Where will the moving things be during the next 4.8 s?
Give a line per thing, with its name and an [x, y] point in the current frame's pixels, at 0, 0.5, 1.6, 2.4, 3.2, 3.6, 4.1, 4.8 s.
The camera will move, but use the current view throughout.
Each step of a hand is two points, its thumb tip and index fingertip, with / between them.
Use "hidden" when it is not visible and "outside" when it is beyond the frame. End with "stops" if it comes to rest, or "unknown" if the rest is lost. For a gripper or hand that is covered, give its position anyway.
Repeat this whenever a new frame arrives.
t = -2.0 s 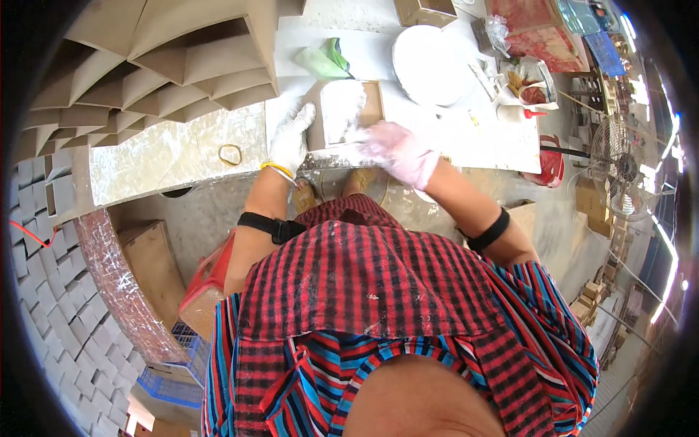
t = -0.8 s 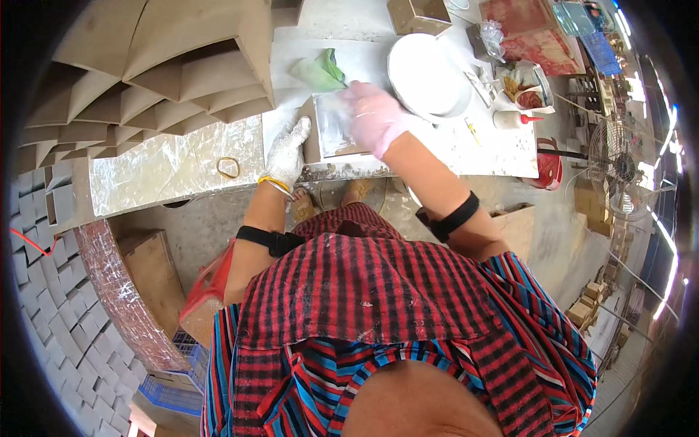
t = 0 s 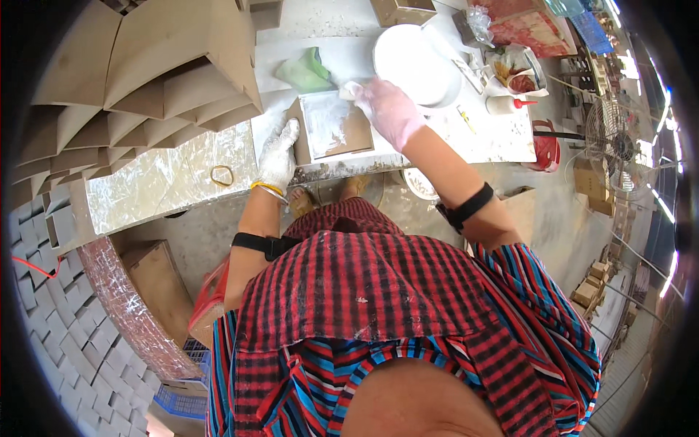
cream-colored rag: [352, 92] [363, 95] [388, 97] [361, 141] [371, 111] [370, 116] [332, 114] [382, 100]
left hand: [294, 124]/[295, 113] [301, 119]/[296, 112] [320, 112]/[316, 105] [322, 111]/[316, 101] [315, 112]/[298, 104] [306, 114]/[298, 106] [298, 118]/[295, 109] [312, 116]/[298, 108]
right hand: [361, 97]/[362, 94] [370, 104]/[373, 103] [388, 104]/[387, 104] [381, 149]/[363, 133] [375, 123]/[366, 111] [370, 126]/[362, 116] [334, 126]/[327, 113] [385, 98]/[385, 97]

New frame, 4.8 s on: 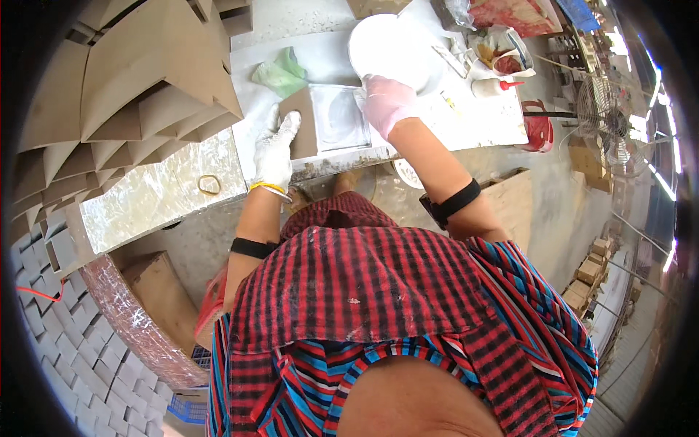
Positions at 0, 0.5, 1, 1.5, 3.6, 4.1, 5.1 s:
cream-colored rag: [364, 93] [375, 84] [361, 97] outside outside [322, 43] [330, 53]
left hand: [293, 116]/[280, 108] [295, 115]/[281, 108] [279, 122]/[273, 110] [247, 159]/[242, 150] [243, 166]/[226, 156] [237, 191]/[223, 174] [277, 140]/[264, 135]
right hand: [366, 91]/[367, 90] [369, 83]/[366, 83] [362, 112]/[353, 87] [453, 0]/outside outside [330, 38]/[320, 37] [294, 79]/[284, 72]

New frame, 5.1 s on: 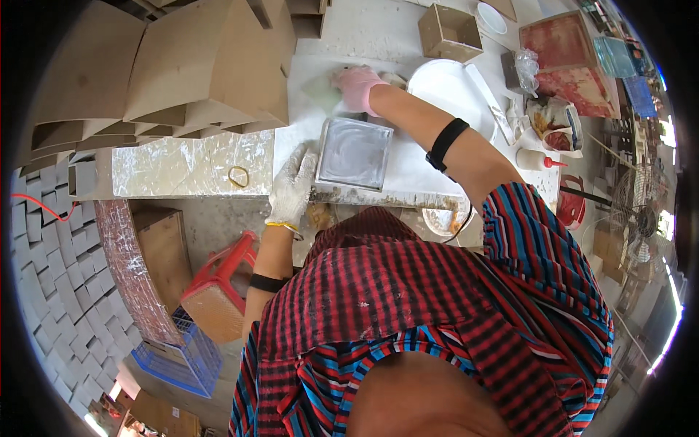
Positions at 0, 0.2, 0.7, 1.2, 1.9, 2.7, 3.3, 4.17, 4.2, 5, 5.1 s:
small open cardboard box: [354, 154] [360, 155] [357, 147] [365, 146] [330, 172] [336, 137] [325, 154] stops
green cloth: [324, 90] [326, 88] [370, 152] [389, 151] [383, 180] [426, 175] [364, 214] [420, 245] [420, 245] [422, 226] [422, 236]
left hand: [313, 158]/[303, 147] [317, 153]/[308, 142] [328, 141]/[323, 129] [338, 136]/[339, 134] [288, 177]/[291, 163] [300, 152]/[306, 146] [348, 197]/[333, 158] [384, 236]/[358, 158] [380, 232]/[354, 158] [379, 218]/[351, 154] [384, 218]/[364, 160]
right hand: [347, 99]/[340, 89] [347, 94]/[337, 79] [383, 170]/[386, 129] [381, 164]/[401, 125] [365, 195]/[398, 133] [406, 177]/[425, 132] [360, 229]/[373, 144] [424, 208]/[412, 187] [426, 210]/[413, 188] [395, 256]/[394, 179] [391, 249]/[391, 177]

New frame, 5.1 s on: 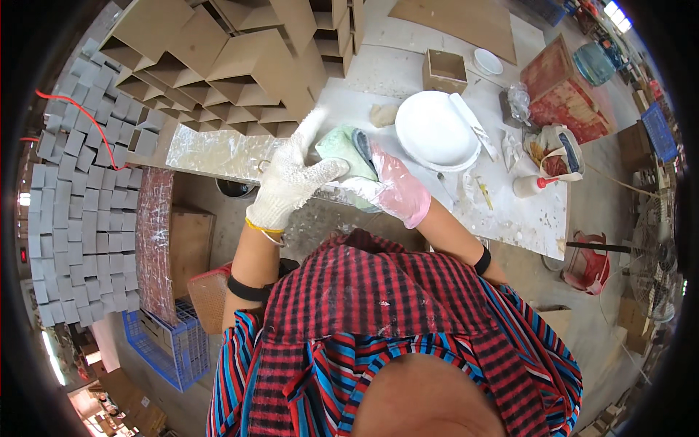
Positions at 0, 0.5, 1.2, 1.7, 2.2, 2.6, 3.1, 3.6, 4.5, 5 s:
small open cardboard box: [323, 144] [323, 144] [323, 144] [341, 156] [327, 139] [341, 146] [346, 148] [342, 144] [347, 146] [338, 149]
green cloth: [347, 151] [304, 164] [343, 174] [368, 144] [401, 147] [353, 115] [353, 115] [343, 166] [350, 173] [353, 144]
left hand: [338, 161]/[329, 122] [306, 166]/[299, 127] [295, 155]/[297, 139] [310, 155]/[304, 153] [338, 159]/[338, 141] [348, 181]/[342, 159] [348, 181]/[337, 171] [335, 183]/[325, 134] [338, 185]/[332, 140] [339, 189]/[305, 141]
right hand: [341, 186]/[346, 135] [356, 161]/[366, 128] [340, 173]/[356, 153] [364, 149]/[378, 132] [395, 145]/[406, 132] [357, 124]/[362, 106] [368, 128]/[365, 109] [350, 174]/[349, 154] [355, 167]/[357, 158] [355, 156]/[352, 135]

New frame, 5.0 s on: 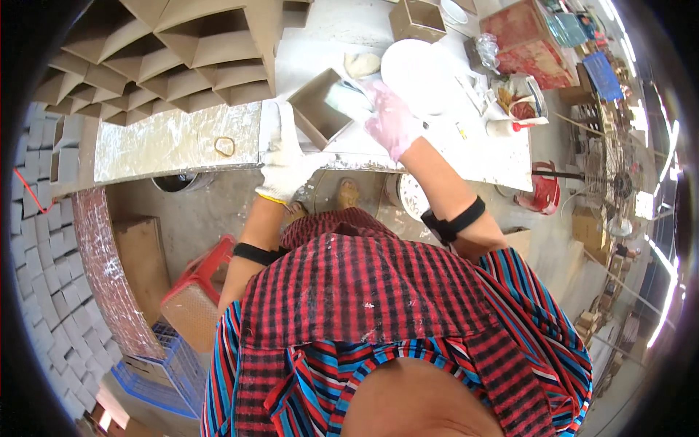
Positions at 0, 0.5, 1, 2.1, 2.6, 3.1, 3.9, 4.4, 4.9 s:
small open cardboard box: [322, 108] [319, 104] [318, 109] [314, 112] [323, 106] [322, 106] [335, 97] [310, 113] [323, 109]
green cloth: [348, 101] [328, 133] [327, 106] [290, 103] [326, 66] [331, 56] [418, 89] [455, 97] [422, 98]
left hand: [328, 155]/[285, 102] [337, 140]/[281, 115] [332, 143]/[284, 115] [319, 123]/[283, 111] [315, 126]/[278, 116] [313, 127]/[278, 118] [323, 124]/[309, 97] [329, 114]/[327, 114] [304, 107]/[314, 100]
right hand: [352, 115]/[345, 90] [328, 130]/[315, 120] [333, 120]/[317, 108] [299, 100]/[279, 95] [332, 65]/[315, 60] [342, 61]/[331, 47] [423, 97]/[429, 86] [466, 87]/[452, 80] [426, 91]/[422, 84]

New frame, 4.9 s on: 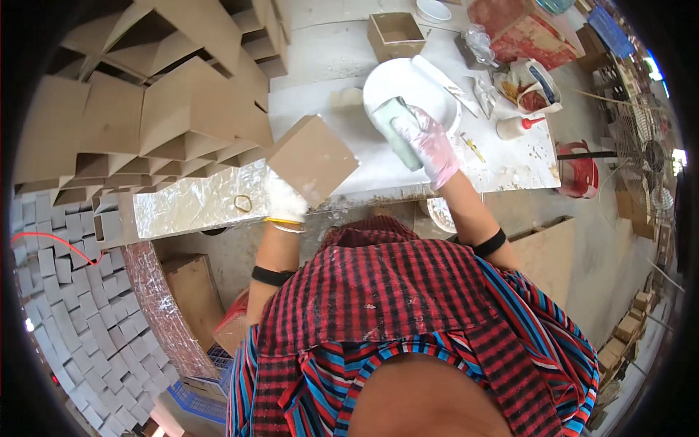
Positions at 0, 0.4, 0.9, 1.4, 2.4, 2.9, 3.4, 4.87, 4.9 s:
small open cardboard box: [312, 160] [308, 158] [301, 182] [289, 184] [287, 137] [290, 150] [327, 168] [326, 190] [326, 193]
green cloth: [396, 130] [336, 117] [302, 163] [265, 190] [300, 194] [353, 141] [345, 94] [299, 171] [297, 181]
left hand: [294, 164]/[304, 152] [309, 155]/[318, 134] [303, 172]/[315, 145] [258, 171]/[279, 157] [257, 144]/[280, 123] [254, 143]/[286, 120] [277, 149]/[306, 136] [292, 160]/[311, 147] [295, 161]/[312, 146]
right hand: [396, 124]/[395, 113] [331, 149]/[325, 114] [297, 177]/[285, 147] [273, 201]/[260, 168] [317, 193]/[298, 167] [355, 156]/[354, 118] [341, 124]/[336, 85] [299, 175]/[277, 135] [301, 174]/[281, 135]

